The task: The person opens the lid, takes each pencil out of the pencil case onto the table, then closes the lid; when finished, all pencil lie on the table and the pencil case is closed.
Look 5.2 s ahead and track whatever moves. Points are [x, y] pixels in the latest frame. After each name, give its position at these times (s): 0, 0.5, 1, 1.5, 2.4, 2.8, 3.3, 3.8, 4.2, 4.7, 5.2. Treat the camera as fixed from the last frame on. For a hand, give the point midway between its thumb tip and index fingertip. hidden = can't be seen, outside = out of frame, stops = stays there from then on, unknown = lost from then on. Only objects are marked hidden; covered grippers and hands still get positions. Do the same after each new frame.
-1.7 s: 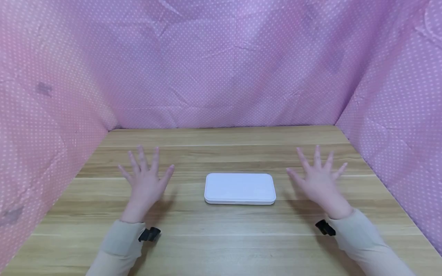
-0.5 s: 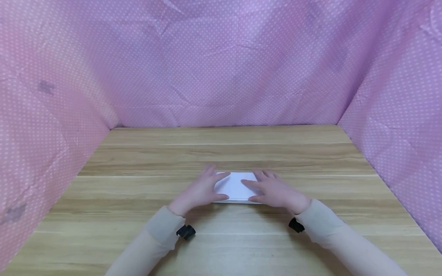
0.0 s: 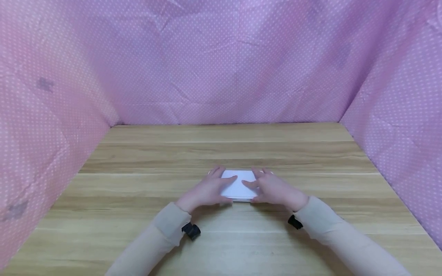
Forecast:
white pencil case lid: [240, 184] [241, 184] [241, 183] [240, 182] [242, 176] [240, 171] [241, 157] stops
left hand: [234, 191] [233, 192] [232, 191] [232, 189] [224, 186] [223, 180] [220, 177] [216, 179] stops
right hand: [245, 193] [247, 194] [248, 194] [248, 191] [260, 182] [260, 174] [269, 147] [267, 151] [266, 152] [269, 149] [263, 146]

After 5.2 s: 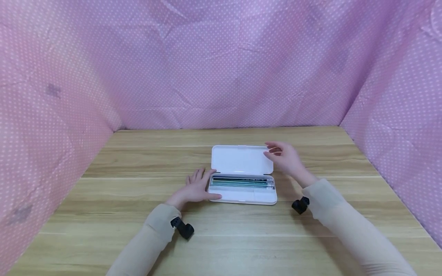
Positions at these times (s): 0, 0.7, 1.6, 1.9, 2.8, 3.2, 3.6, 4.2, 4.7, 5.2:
teal striped pencil: hidden hidden hidden hidden hidden [244, 177] [244, 174] [262, 173] [284, 165] [297, 166]
right hand: [264, 149] [239, 169] [241, 183] [241, 184] [241, 184] [240, 180] [241, 176] [258, 170] [283, 160] [296, 164]

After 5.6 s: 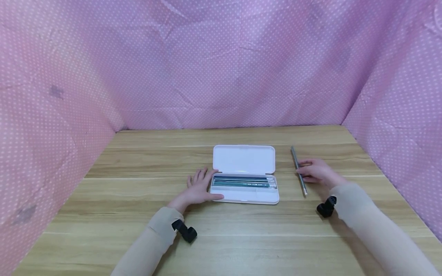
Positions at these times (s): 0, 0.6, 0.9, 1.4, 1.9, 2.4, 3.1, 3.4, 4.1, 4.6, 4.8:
right hand: [297, 168] [294, 171] [294, 171] [293, 169] [289, 160] [263, 165] [241, 176] [241, 181] stops

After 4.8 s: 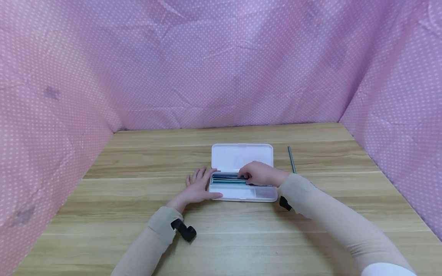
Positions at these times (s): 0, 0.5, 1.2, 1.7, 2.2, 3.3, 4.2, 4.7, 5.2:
black striped pencil: hidden [242, 177] [248, 166] [259, 167] [277, 169] [306, 169] [304, 172] [302, 171] [300, 171]
right hand: [240, 182] [241, 182] [245, 168] [256, 167] [275, 168] [303, 166] [302, 171] stops

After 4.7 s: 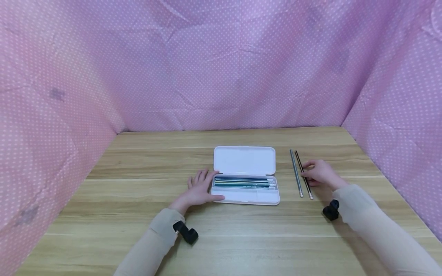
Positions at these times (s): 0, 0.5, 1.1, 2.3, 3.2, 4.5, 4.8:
right hand: [303, 173] [302, 173] [301, 173] [267, 166] [238, 183] [237, 187] [237, 187]

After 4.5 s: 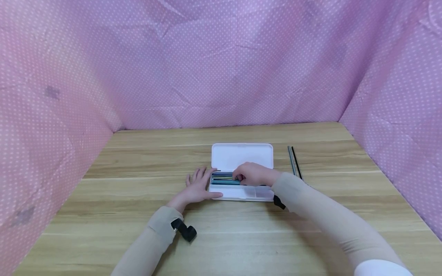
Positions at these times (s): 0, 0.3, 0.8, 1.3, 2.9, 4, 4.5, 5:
teal striped pencil: hidden hidden [241, 176] [249, 168] [299, 167] [309, 171] [308, 171] [305, 170]
right hand: [235, 185] [235, 185] [234, 178] [242, 166] [295, 162] [306, 166] stops

